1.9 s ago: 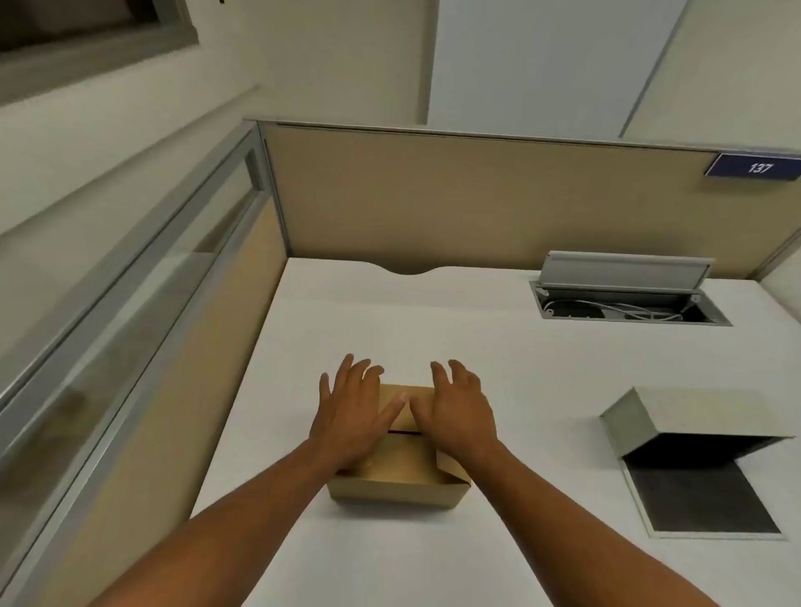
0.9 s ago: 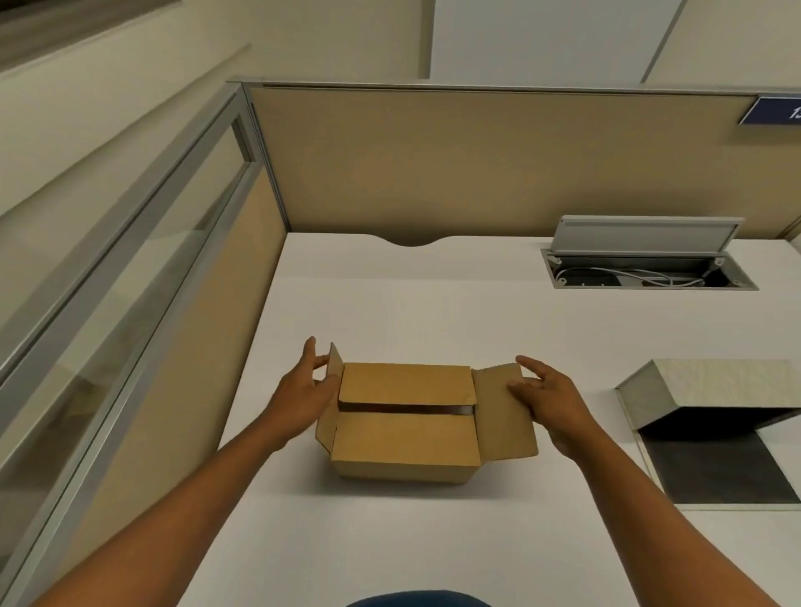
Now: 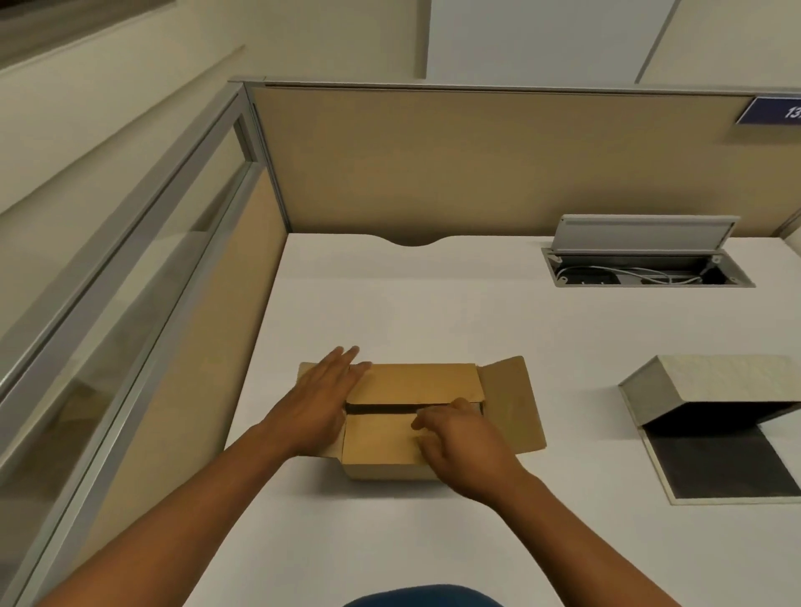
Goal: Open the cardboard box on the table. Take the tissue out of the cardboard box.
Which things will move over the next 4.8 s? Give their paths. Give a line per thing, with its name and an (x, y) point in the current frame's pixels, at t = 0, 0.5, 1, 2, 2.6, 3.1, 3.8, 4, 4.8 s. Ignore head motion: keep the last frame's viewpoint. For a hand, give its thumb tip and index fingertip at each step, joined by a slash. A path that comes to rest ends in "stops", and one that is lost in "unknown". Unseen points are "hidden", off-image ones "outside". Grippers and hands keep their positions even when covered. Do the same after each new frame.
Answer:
stack of white tissues: hidden (407, 409) (407, 409) (421, 416) (420, 420) (417, 427) (413, 429) (412, 429) (408, 426)
left hand: (336, 400)/(363, 357) (365, 365)/(371, 354) (357, 330)/(358, 332) (426, 417)/(401, 389) (427, 424)/(400, 406) (427, 433)/(402, 419) (421, 441)/(406, 425) (423, 442)/(408, 424) (423, 431)/(408, 409)
right hand: (420, 430)/(411, 419) (411, 436)/(411, 398) (432, 472)/(417, 454) (429, 516)/(415, 494) (428, 504)/(416, 484) (428, 506)/(415, 484) (426, 500)/(413, 478) (427, 499)/(413, 478) (431, 494)/(412, 465)

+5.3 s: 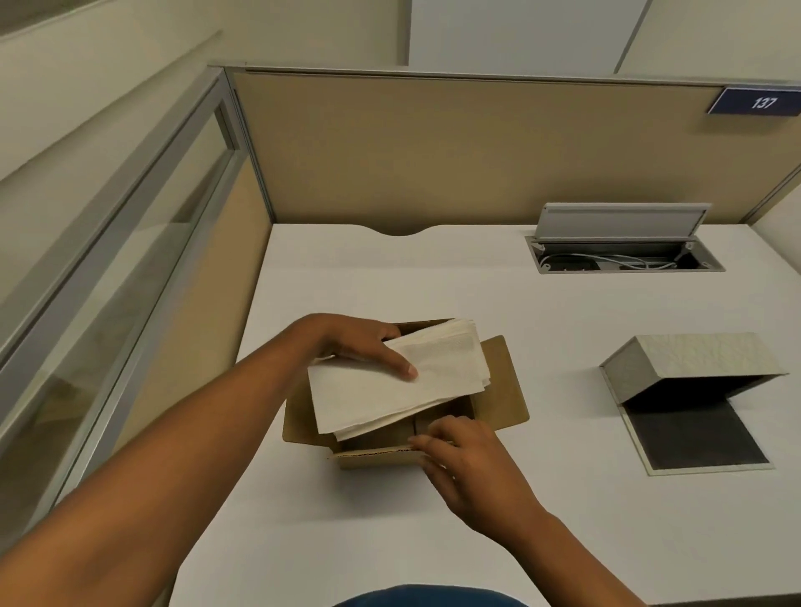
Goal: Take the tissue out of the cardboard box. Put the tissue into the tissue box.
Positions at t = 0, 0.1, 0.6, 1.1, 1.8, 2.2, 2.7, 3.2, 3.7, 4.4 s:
brown cardboard box: (400, 419) (381, 403) stops
stack of white tissues: (399, 379) (403, 367) (436, 354) (491, 400) (679, 456) (688, 449) (707, 447) (737, 444) (721, 437) (715, 419)
left hand: (417, 377)/(405, 358) (419, 363)/(411, 346) (441, 344)/(442, 348) (495, 390)/(492, 399) (715, 455)/(665, 446) (710, 439)/(673, 434) (705, 398)/(685, 426) (659, 379)/(673, 405) (693, 389)/(638, 419) (676, 399)/(649, 416)
right hand: (418, 464)/(409, 442) (436, 439)/(429, 420) (525, 367)/(479, 370) (565, 393)/(537, 384) (783, 404)/(704, 400) outside/(741, 395) (776, 428)/(745, 437) (800, 415)/(760, 423) (768, 398)/(738, 413) (763, 404)/(738, 403)

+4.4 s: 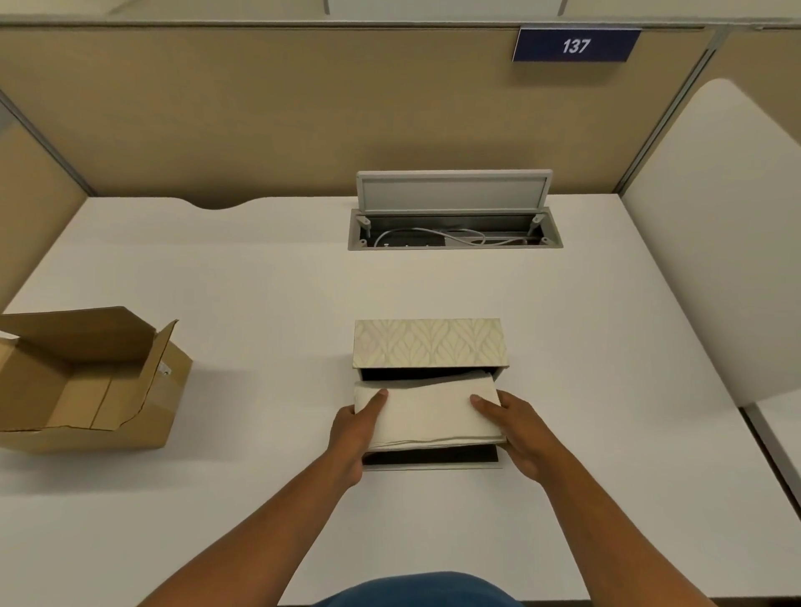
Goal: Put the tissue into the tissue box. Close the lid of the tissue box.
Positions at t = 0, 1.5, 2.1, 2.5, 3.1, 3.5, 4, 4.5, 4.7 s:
stack of white tissues: (429, 413) (467, 393) (447, 386) (434, 399) (436, 402) (439, 403) (425, 408) (424, 418) (422, 421)
patterned tissue box with hinged lid: (431, 363) (431, 363) (431, 363) (431, 363) (431, 363) (431, 363) (433, 365) (439, 387) (439, 391)
left hand: (388, 390)/(375, 407) (447, 436)/(443, 380) (406, 413)/(395, 403) (371, 396)/(368, 423) (375, 393)/(365, 393) (361, 390)/(350, 390) (403, 339)/(386, 306) (406, 381)/(388, 341) (406, 385)/(389, 345)
right hand: (470, 398)/(468, 396) (473, 392)/(474, 398) (485, 386)/(487, 393) (482, 389)/(481, 414) (483, 385)/(480, 408) (492, 382)/(502, 386) (428, 430)/(423, 397) (435, 458)/(429, 419) (436, 455)/(430, 412)

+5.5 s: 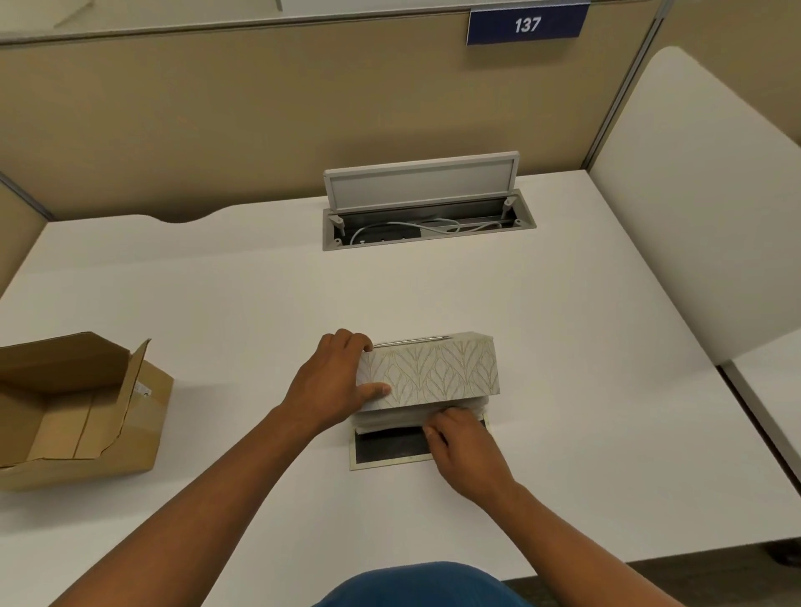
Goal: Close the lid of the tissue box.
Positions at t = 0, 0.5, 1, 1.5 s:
patterned tissue box with hinged lid: (425, 384) (422, 396) (419, 411) (420, 412)
left hand: (390, 385)/(370, 346) (394, 444)/(375, 406) (399, 470)/(377, 431) (349, 424)/(361, 422)
right hand: (433, 429)/(431, 438) (511, 400)/(500, 402) (498, 419)/(494, 412) (489, 418)/(487, 412)

